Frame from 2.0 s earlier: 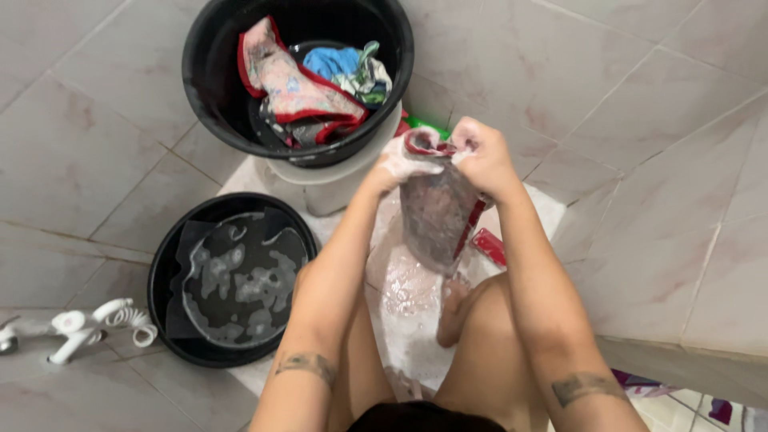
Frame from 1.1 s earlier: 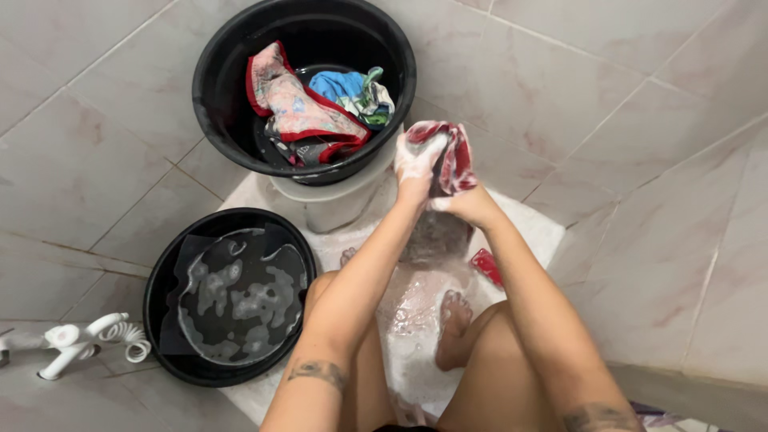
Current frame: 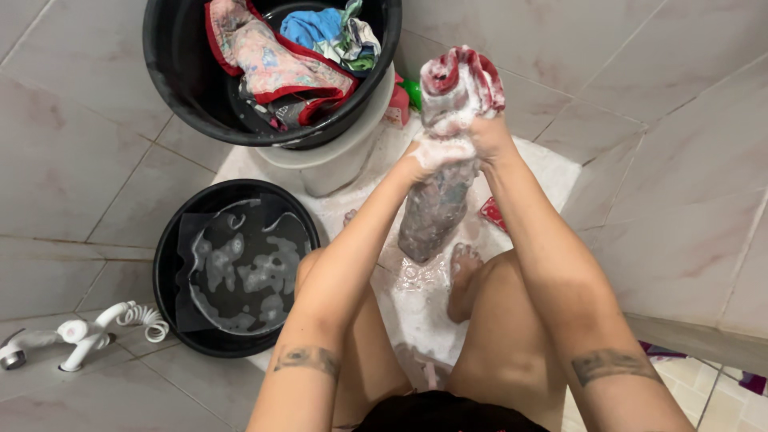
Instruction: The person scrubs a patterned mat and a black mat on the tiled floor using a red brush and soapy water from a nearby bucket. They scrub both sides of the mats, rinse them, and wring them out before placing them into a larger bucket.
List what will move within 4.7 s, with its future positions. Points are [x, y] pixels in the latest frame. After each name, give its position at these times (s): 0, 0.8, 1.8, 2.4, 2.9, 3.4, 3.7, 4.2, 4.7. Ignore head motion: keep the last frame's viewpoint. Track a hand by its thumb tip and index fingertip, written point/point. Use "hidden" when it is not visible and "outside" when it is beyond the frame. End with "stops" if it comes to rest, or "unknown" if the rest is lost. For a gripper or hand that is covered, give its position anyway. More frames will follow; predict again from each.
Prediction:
pink patterned mat with red trim: [446, 162] [430, 126] [445, 100] [433, 98] [428, 90] [460, 99] [459, 92] [450, 92] [445, 95]
left hand: [467, 150]/[469, 129] [445, 94]/[433, 76] [463, 147]/[452, 133] [449, 109]/[437, 78] [455, 106]/[447, 84] [469, 177]/[440, 105] [468, 167]/[457, 141] [466, 125]/[462, 108] [465, 128]/[461, 106]
right hand: [445, 128]/[444, 95] [415, 165]/[416, 125] [438, 117]/[438, 85] [426, 163]/[444, 93] [421, 133]/[445, 87] [445, 107]/[465, 75] [439, 108]/[454, 76] [442, 150]/[472, 88] [445, 175]/[434, 151]

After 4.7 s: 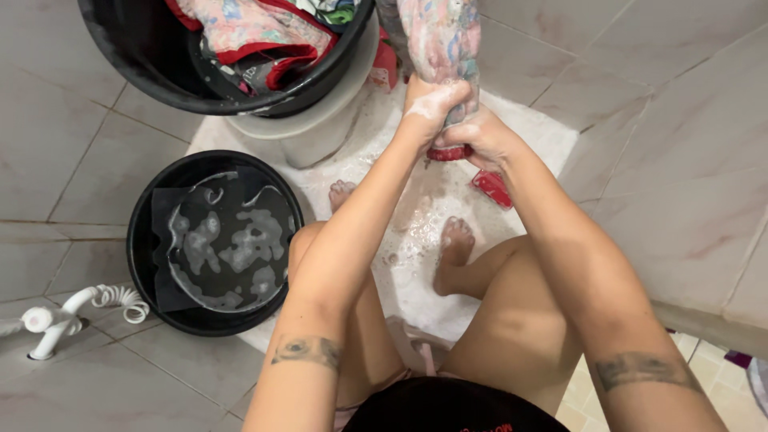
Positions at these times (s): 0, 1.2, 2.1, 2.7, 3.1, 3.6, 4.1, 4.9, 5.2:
pink patterned mat with red trim: [442, 50] [461, 28] [286, 7] stops
black rectangular mat: [223, 242] [223, 242] [223, 242] [223, 242] [215, 245] [231, 252] [341, 193] [352, 188] [402, 172]
left hand: [463, 87]/[458, 62] [484, 74]/[467, 34] [279, 163]/[272, 157] [320, 234]/[298, 245] [320, 242]/[320, 236] [311, 171]/[312, 171] [459, 157]/[459, 153] [367, 250]/[364, 240] [388, 238]/[388, 228]
right hand: [440, 141]/[428, 114] [443, 113]/[464, 82] [254, 161]/[236, 144] [293, 214]/[287, 203] [306, 195]/[301, 194] [352, 143]/[366, 147] [450, 148]/[442, 137] [416, 187]/[416, 179] [488, 179]/[491, 177]

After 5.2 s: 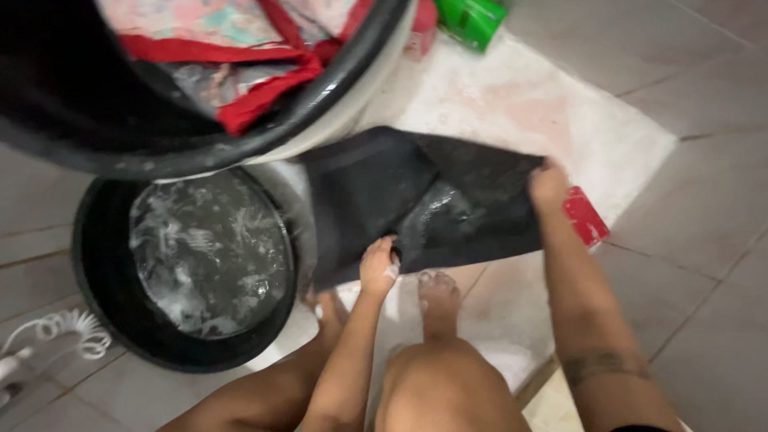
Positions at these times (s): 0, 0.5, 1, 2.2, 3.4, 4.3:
black rectangular mat: [414, 202] [459, 191] [456, 188] [473, 173] [485, 182] [490, 178]
red scrub brush: [584, 217] [584, 217] [613, 199] [501, 216] [474, 223] [522, 217]
left hand: [391, 256]/[392, 240] [368, 242]/[328, 247] [360, 247]/[341, 249] [379, 262]/[371, 255] [405, 276]/[404, 272] [406, 271]/[405, 269]
right hand: [539, 168]/[542, 163] [564, 233]/[622, 200] [605, 192]/[620, 204] [469, 232]/[508, 207] [454, 241]/[451, 220] [521, 211]/[508, 210]

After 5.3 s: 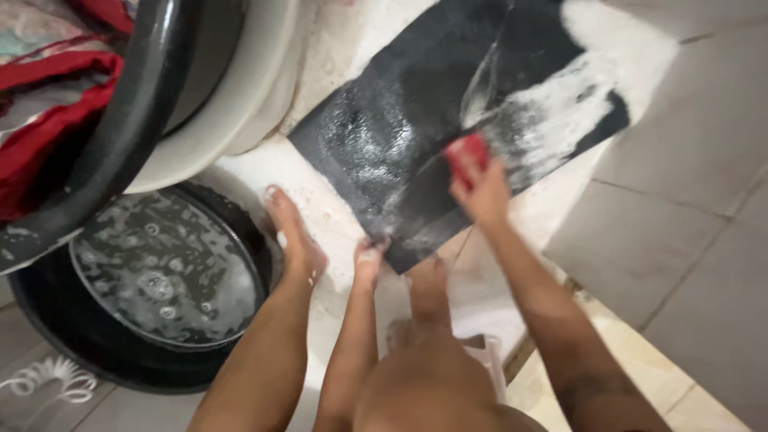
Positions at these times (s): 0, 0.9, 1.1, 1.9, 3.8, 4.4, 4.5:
black rectangular mat: [456, 120] [462, 122] [460, 120] [463, 138] [479, 142] [442, 136] [432, 131]
red scrub brush: [468, 160] [366, 198] [469, 94] [392, 154] [434, 68] [489, 64] [495, 72]
left hand: [385, 238]/[382, 236] [363, 216]/[365, 219] [359, 220]/[362, 222] [349, 227]/[345, 229] [346, 209]/[345, 216] [314, 186]/[305, 187] [309, 188]/[299, 192]
right hand: [457, 184]/[461, 150] [376, 224]/[362, 200] [458, 121]/[461, 88] [399, 183]/[393, 161] [421, 104]/[419, 77] [467, 94]/[478, 53] [472, 96]/[490, 57]

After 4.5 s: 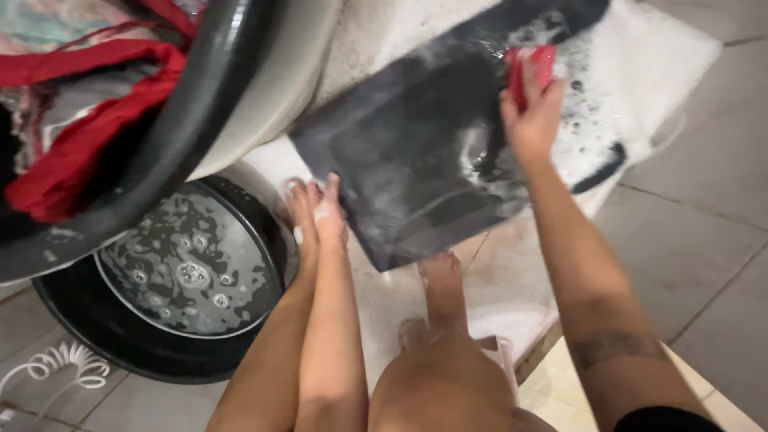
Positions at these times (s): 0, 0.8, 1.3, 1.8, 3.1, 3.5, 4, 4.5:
black rectangular mat: [456, 132] [467, 125] [464, 122] [465, 129] [434, 152] [440, 140] stops
red scrub brush: [529, 74] [408, 229] [410, 213] [407, 205] [539, 195] [540, 191] [602, 145] [521, 119]
left hand: [329, 184]/[318, 187] [361, 222]/[382, 217] [366, 201]/[362, 214] [323, 200]/[312, 196] [429, 247]/[421, 234] [421, 240]/[423, 229] [421, 236]/[424, 226] [415, 241]/[419, 228]
right hand: [502, 98]/[525, 59] [424, 229]/[416, 213] [438, 218]/[430, 189] [450, 208]/[445, 185] [530, 213]/[549, 197] [526, 207]/[536, 188] [552, 170]/[568, 155] [500, 147]/[508, 123]

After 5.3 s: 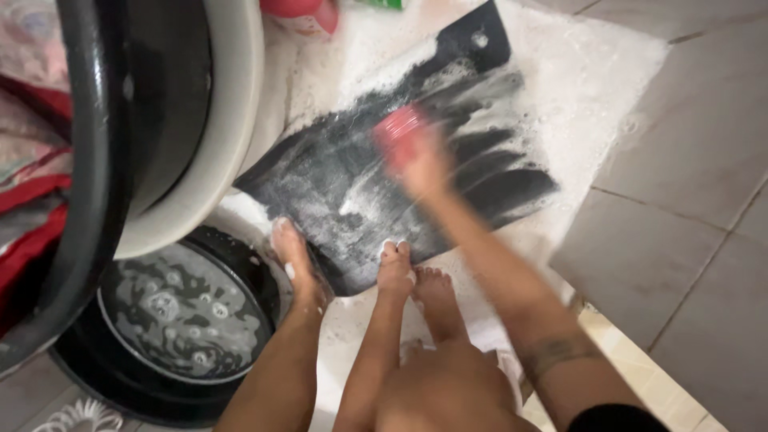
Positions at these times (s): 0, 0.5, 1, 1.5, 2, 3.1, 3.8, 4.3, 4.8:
red scrub brush: [402, 136] [403, 103] [363, 99] [348, 111] [404, 195] [424, 261] [513, 171] [414, 177] [388, 260]
left hand: [408, 267]/[406, 250] [374, 188]/[356, 130] [377, 197]/[348, 132] [374, 198]/[347, 129] [376, 207]/[349, 135] [380, 202]/[354, 127] [381, 203]/[354, 130] [377, 184]/[357, 124] [340, 163]/[357, 121]
right hand: [417, 140]/[413, 141] [404, 114]/[418, 89] [379, 89]/[386, 67] [378, 116]/[374, 77] [426, 196]/[443, 170] [439, 256]/[438, 236] [484, 199]/[496, 169] [424, 192]/[431, 172] [402, 254]/[393, 249]

